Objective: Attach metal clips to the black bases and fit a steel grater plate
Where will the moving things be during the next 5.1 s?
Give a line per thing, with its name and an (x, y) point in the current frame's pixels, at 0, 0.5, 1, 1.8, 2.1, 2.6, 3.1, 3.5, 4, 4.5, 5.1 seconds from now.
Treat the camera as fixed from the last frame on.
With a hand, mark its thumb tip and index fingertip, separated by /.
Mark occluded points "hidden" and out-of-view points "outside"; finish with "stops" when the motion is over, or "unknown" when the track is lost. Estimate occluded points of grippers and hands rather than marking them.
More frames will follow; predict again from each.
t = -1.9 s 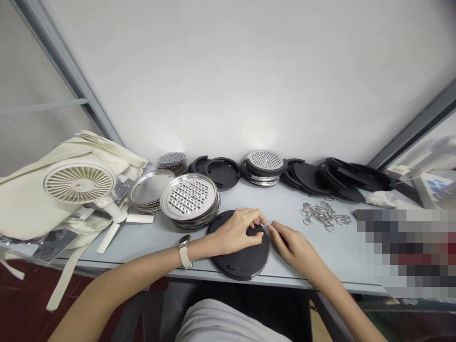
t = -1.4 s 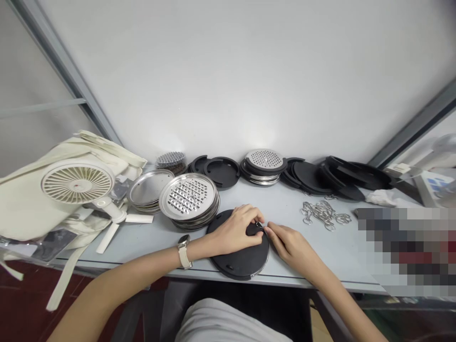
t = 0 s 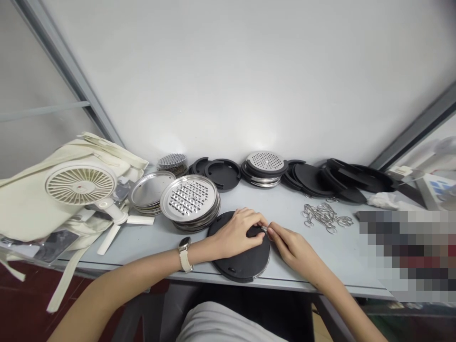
left hand: (263, 233)/(268, 230) (261, 224)/(266, 230) (259, 223)/(264, 226) (259, 223)/(264, 227) (259, 224)/(262, 230) (267, 237)/(261, 230) (268, 236)/(262, 228) (267, 237)/(265, 230) (268, 238)/(265, 232) (266, 238)/(264, 231) (264, 238)/(264, 231)
right hand: (269, 230)/(270, 242) (268, 229)/(270, 242) (269, 232)/(266, 234) (269, 231)/(271, 240) (268, 231)/(270, 240) (268, 230)/(271, 241) (269, 234)/(273, 245) (269, 236)/(277, 247) (270, 237)/(277, 248) (269, 234)/(274, 246) (270, 236)/(277, 248)

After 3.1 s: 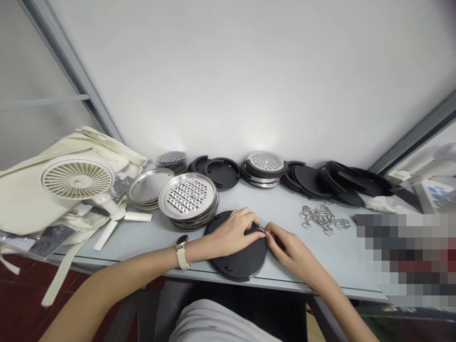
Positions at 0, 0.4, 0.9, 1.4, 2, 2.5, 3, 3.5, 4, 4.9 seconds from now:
right hand: (266, 234)/(270, 245) (267, 236)/(274, 247) (267, 237)/(274, 248) (267, 234)/(271, 246) (268, 236)/(275, 249) (266, 236)/(272, 248) (265, 235)/(270, 246) (265, 235)/(269, 247) (265, 235)/(270, 248) (267, 240)/(276, 252)

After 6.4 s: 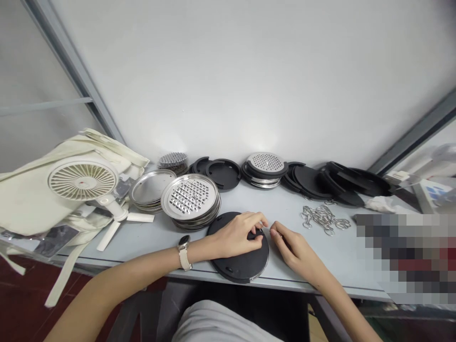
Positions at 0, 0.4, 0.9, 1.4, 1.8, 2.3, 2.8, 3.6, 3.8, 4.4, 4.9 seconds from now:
left hand: (260, 237)/(268, 230) (261, 238)/(267, 229) (262, 237)/(269, 230) (261, 228)/(267, 229) (257, 224)/(263, 229) (267, 237)/(263, 228) (267, 237)/(266, 230) (266, 236)/(260, 229) (266, 235)/(258, 231) (261, 237)/(254, 230) (261, 239)/(256, 231)
right hand: (272, 231)/(276, 244) (267, 233)/(269, 244) (268, 234)/(271, 245) (268, 232)/(270, 243) (268, 231)/(268, 239) (268, 233)/(267, 240) (268, 232)/(270, 242) (268, 231)/(273, 243) (268, 232)/(271, 243) (267, 234)/(274, 246) (267, 234)/(273, 246)

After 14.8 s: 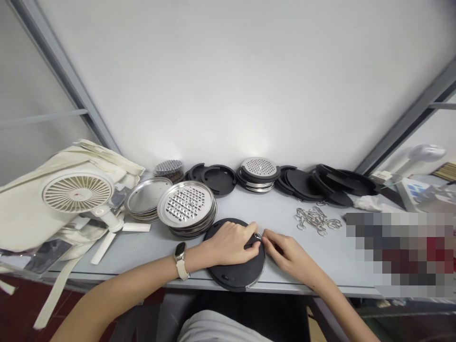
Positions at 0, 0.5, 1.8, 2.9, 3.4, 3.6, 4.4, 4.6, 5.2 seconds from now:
left hand: (257, 243)/(252, 237) (257, 243)/(252, 237) (257, 243)/(252, 237) (255, 230)/(252, 231) (256, 230)/(254, 231) (254, 230)/(253, 229) (258, 242)/(263, 237) stops
right hand: (264, 240)/(271, 253) (265, 240)/(269, 250) (263, 241)/(269, 250) (264, 239)/(266, 246) (267, 237)/(266, 243) (265, 236)/(268, 247) (265, 242)/(268, 252) stops

